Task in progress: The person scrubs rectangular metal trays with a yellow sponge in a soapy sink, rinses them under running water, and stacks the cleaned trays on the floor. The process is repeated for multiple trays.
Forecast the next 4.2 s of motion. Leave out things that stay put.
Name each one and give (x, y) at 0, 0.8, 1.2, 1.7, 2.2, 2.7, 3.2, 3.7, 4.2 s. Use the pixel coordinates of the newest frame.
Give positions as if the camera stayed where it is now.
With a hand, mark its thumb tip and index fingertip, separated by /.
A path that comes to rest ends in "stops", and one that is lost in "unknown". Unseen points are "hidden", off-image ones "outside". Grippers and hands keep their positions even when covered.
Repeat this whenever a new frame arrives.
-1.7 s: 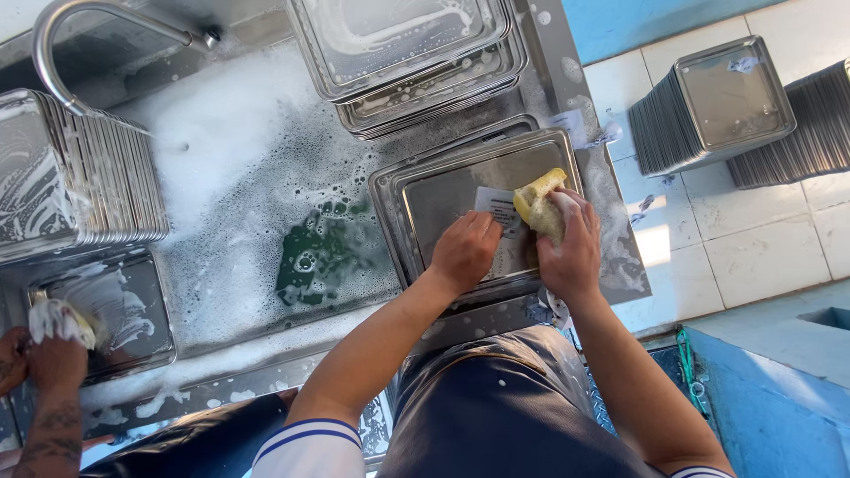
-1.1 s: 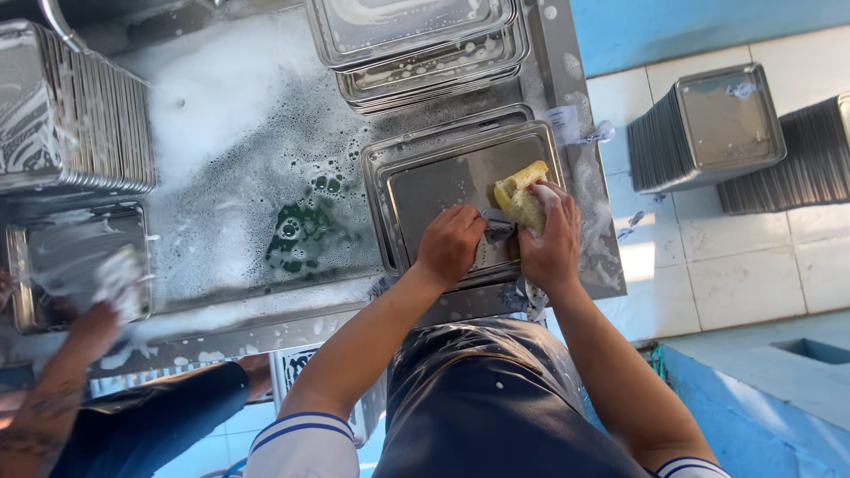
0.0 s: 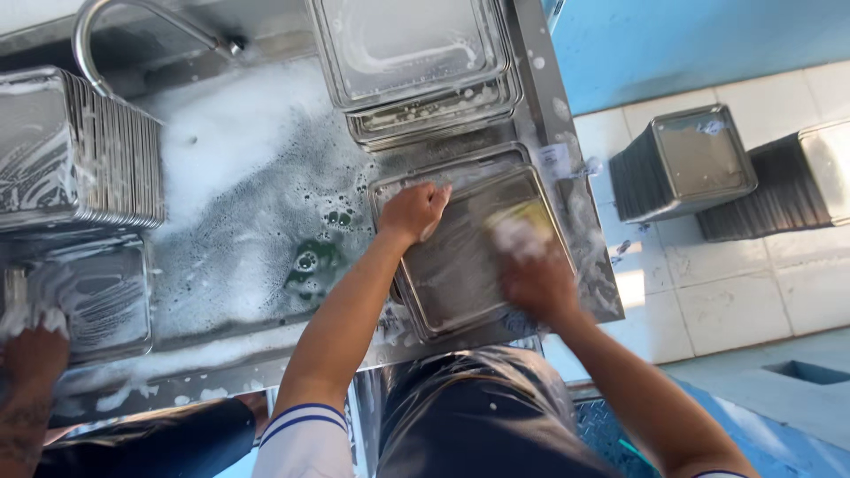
yellow sponge: (523, 236) (498, 184) (488, 203) (499, 245) (622, 252) (521, 224) (521, 229) (518, 230) (513, 234)
rectangular metal tray: (478, 248) (448, 11) (400, 38) (420, 46) stops
rectangular metal tray: (360, 213) (360, 213) (360, 213) (438, 225) (459, 167) (469, 224) (472, 228) (471, 231) (465, 233)
white paper label: hidden hidden hidden hidden hidden (474, 222) (479, 219) (468, 233) (466, 242)
left hand: (444, 187)/(433, 203) (382, 72)/(365, 49) (382, 127)/(387, 123) (407, 163)/(407, 159) (421, 162)/(420, 144) (481, 249)/(464, 191) (483, 229)/(477, 199) (454, 179)/(457, 176) (462, 248)/(467, 239)
right hand: (500, 255)/(499, 229) (494, 204)/(503, 177) (468, 226)/(472, 185) (504, 277)/(496, 240) (641, 258)/(635, 211) (518, 246)/(524, 210) (512, 256)/(520, 220) (506, 256)/(516, 222) (502, 259)/(513, 224)

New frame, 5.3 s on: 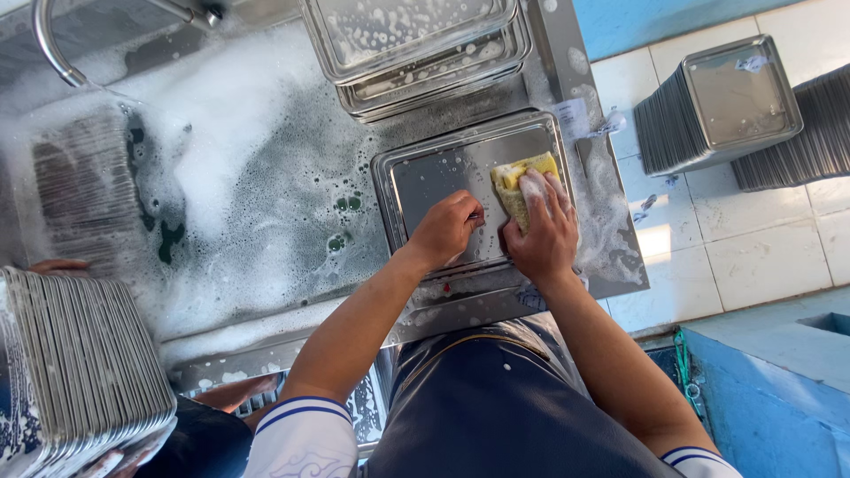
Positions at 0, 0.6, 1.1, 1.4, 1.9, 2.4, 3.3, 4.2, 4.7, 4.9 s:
yellow sponge: (525, 191) (461, 193) (505, 211) (505, 211) (513, 171) (593, 162) (464, 246) (531, 199) (528, 202) (524, 202)
rectangular metal tray: (473, 194) (465, 196) (460, 201) (457, 209) (455, 226) (348, 37) (354, 109) stops
rectangular metal tray: hidden hidden hidden hidden hidden (425, 218) (478, 187) (492, 200) (485, 208) (483, 205)
white paper label: (478, 219) (445, 203) (411, 186) (490, 154) (700, 69) stops
white paper label: hidden hidden hidden hidden hidden hidden hidden (496, 203) (504, 234) (497, 236)
left hand: (484, 224)/(480, 217) (428, 150)/(425, 137) (388, 172)/(396, 137) (406, 173)/(400, 150) (428, 152)/(412, 176) (334, 127)/(295, 120) (418, 138)/(414, 122) (504, 228)/(486, 182) (491, 238)/(496, 236) (484, 237)/(488, 235)
right hand: (515, 219)/(524, 184) (464, 228)/(456, 190) (422, 223)/(422, 183) (546, 166)/(581, 122) (469, 185)/(463, 153) (626, 163)/(636, 96) (471, 286)/(447, 249) (539, 215)/(544, 168) (532, 220)/(539, 172) (530, 218)/(537, 171)

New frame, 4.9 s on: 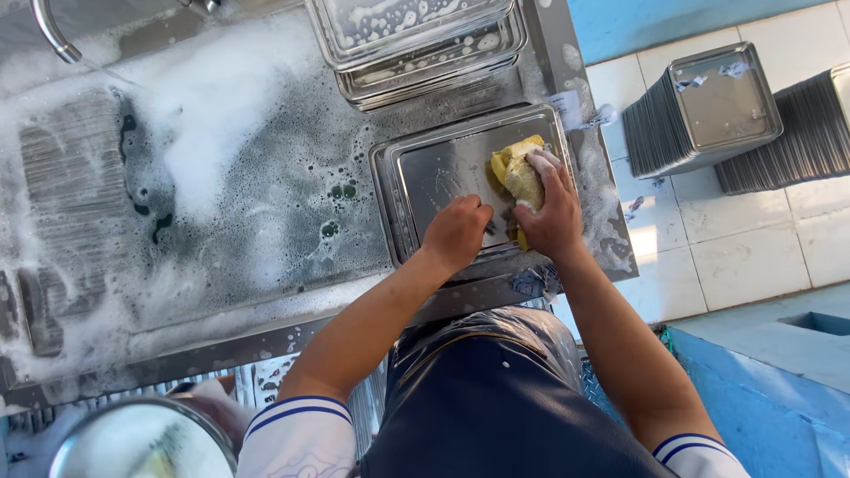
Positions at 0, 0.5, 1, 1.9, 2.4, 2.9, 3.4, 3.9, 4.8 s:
yellow sponge: (521, 179) (516, 170) (496, 135) (450, 165) (433, 191) (566, 202) (571, 161) (542, 164) (473, 182)
rectangular metal tray: (478, 190) (456, 186) (462, 199) outside outside stops
rectangular metal tray: hidden hidden hidden (477, 177) (481, 178) (473, 167) (498, 167) (497, 165) (488, 173)
white paper label: hidden hidden hidden hidden hidden hidden (500, 162) (510, 176) hidden
left hand: (478, 223)/(482, 222) (475, 278)/(506, 245) (424, 133)/(413, 146) (389, 2)/outside (442, 117)/(436, 94) (438, 111)/(424, 95) (487, 219)/(486, 173) (506, 191)/(511, 179) (435, 133)/(419, 121)
right hand: (523, 202)/(532, 156) (517, 191)/(523, 139) (464, 163)/(471, 132) (443, 188)/(438, 162) (429, 214)/(420, 187) (584, 213)/(559, 193) (570, 180)/(582, 139) (543, 182)/(549, 142) (462, 211)/(459, 192)

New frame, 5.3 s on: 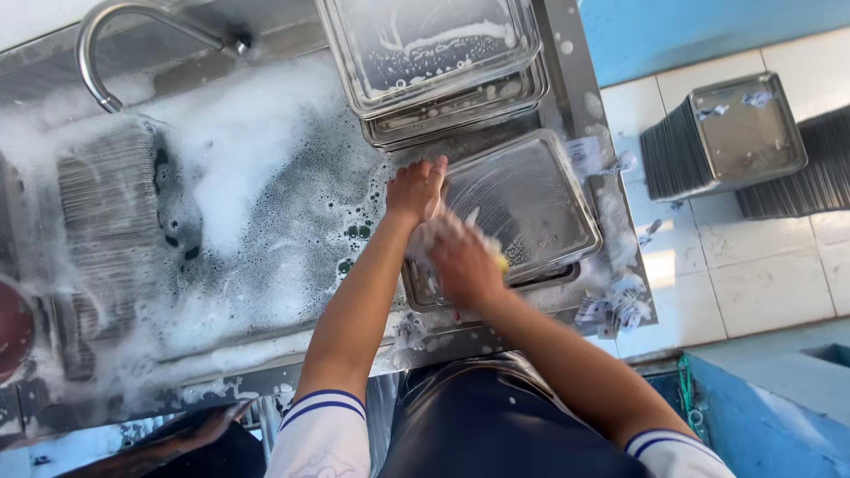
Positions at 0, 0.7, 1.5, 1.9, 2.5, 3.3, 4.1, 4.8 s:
yellow sponge: (454, 246) (549, 254) (430, 264) (434, 264) (505, 212) (574, 284) (623, 270) (523, 266)
rectangular metal tray: (507, 216) (526, 242) (401, 20) (407, 100) stops
rectangular metal tray: hidden (440, 217) (440, 217) (484, 235) (477, 256) (458, 268) (449, 230) (455, 274)
left hand: (446, 171)/(433, 183) (511, 197)/(486, 181) (400, 81)/(398, 68) (450, 198)/(449, 175) (402, 241)/(383, 227) (404, 252)/(399, 249) (404, 244)/(406, 201) (483, 264)/(480, 249)
right hand: (448, 263)/(437, 244) (550, 286)/(547, 255) (418, 294)/(405, 262) (422, 290)/(406, 258) (487, 233)/(483, 205) (576, 277)/(577, 244) (641, 264)/(640, 224) (515, 294)/(522, 262)

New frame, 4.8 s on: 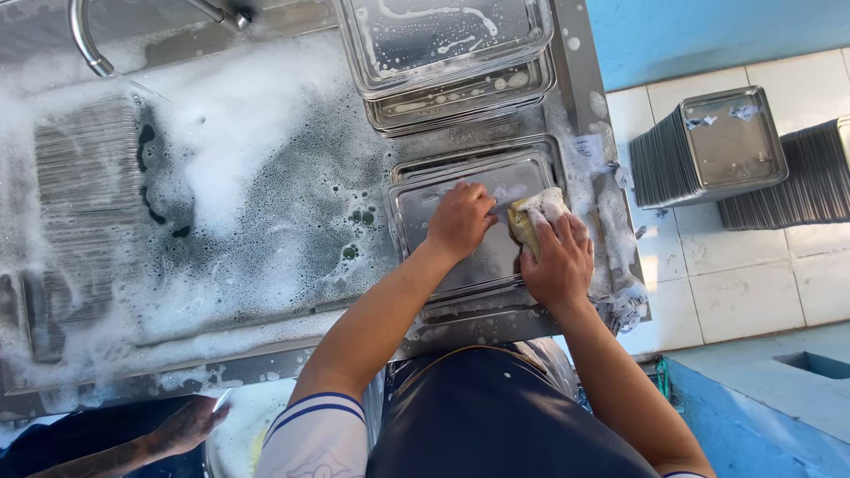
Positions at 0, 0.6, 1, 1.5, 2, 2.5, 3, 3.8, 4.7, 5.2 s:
yellow sponge: (538, 223) (528, 266) (470, 214) (549, 190) (523, 205) (445, 267) (451, 295) (585, 215) (522, 219) (525, 220)
rectangular metal tray: (475, 223) (455, 230) (471, 249) (492, 48) (367, 19) stops
rectangular metal tray: (485, 149) (485, 149) (485, 149) (485, 149) (485, 149) (457, 249) (471, 251) (496, 207) (474, 220) (471, 227)
white paper label: hidden hidden hidden hidden hidden hidden hidden (508, 168) (480, 185) hidden
left hand: (495, 221)/(493, 206) (520, 231)/(565, 202) (455, 198)/(440, 193) (403, 111)/(378, 78) (452, 168)/(455, 144) (458, 196)/(453, 179) (448, 202)/(444, 187) (500, 244)/(489, 191) (465, 196)/(468, 187) (513, 187)/(535, 162)
right hand: (528, 252)/(537, 219) (493, 277)/(484, 255) (454, 239)/(450, 222) (553, 214)/(547, 190) (522, 234)/(513, 217) (436, 304)/(436, 269) (454, 340)/(445, 313) (603, 213)/(616, 158) (499, 260)/(520, 223) (497, 268)/(503, 223)

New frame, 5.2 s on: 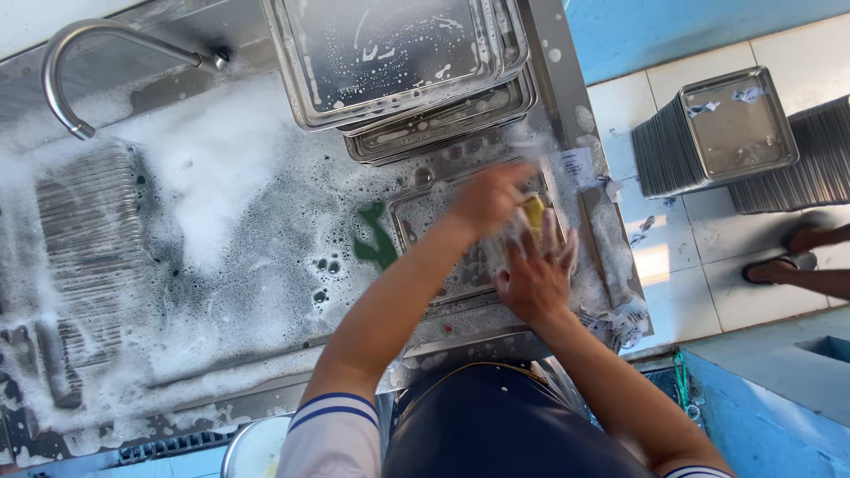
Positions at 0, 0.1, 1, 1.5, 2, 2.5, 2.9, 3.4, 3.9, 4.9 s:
yellow sponge: (531, 226) (528, 232) (571, 224) (490, 259) (476, 256) stops
rectangular metal tray: (475, 232) (474, 225) (477, 237) (272, 49) (337, 22) (333, 44) (346, 55) (352, 56) (346, 62) (381, 76)
stack of metal trays: (422, 80) (422, 80) (422, 80) (422, 80) (346, 54) (347, 57) (361, 67) (367, 67) (363, 75) (392, 85)
left hand: (517, 191)/(537, 165) (531, 205)/(570, 177) (438, 202)/(409, 188) (266, 122)/(266, 110) (297, 123)/(256, 85) (299, 170)/(283, 118) (280, 91)/(300, 82) (298, 131)/(321, 116) (302, 127)/(299, 101) (330, 137)/(315, 112)
right hand: (503, 273)/(507, 227) (498, 280)/(494, 236) (566, 245)/(577, 204) (475, 252)/(483, 206) (478, 54)/(490, 18) (477, 123)/(488, 67) (490, 44)/(457, 47) (502, 49)/(466, 49) (481, 81)/(482, 43) (493, 82)/(497, 79)

